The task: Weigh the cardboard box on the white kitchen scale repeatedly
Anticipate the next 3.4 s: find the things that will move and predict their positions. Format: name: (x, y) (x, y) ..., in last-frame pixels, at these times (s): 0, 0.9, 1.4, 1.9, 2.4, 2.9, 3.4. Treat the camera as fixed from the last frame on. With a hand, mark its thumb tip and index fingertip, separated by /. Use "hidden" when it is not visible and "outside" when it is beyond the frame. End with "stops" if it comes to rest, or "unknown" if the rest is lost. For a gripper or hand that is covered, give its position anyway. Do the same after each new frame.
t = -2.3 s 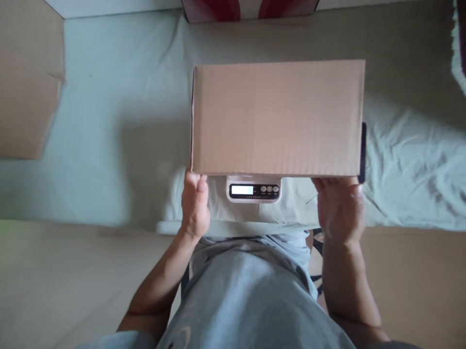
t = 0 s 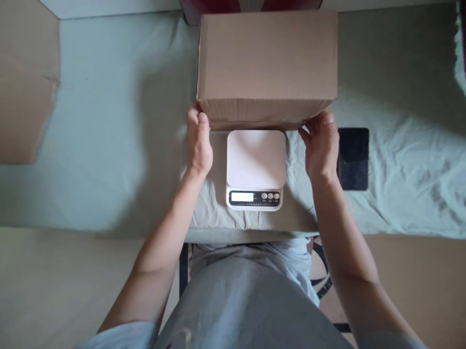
cardboard box: (267, 64) (266, 68) (289, 90) (273, 128) (273, 127) (273, 127) (296, 64)
left hand: (200, 119)/(205, 105) (194, 108)/(207, 94) (186, 182)/(207, 158) (195, 201)/(208, 177) (182, 195)/(181, 163) (181, 201)/(189, 171) (185, 123)/(191, 89)
right hand: (330, 118)/(309, 111) (324, 116)/(310, 99) (375, 187)/(350, 158) (346, 203)/(326, 169) (365, 200)/(347, 166) (363, 201)/(342, 169) (406, 104)/(367, 95)

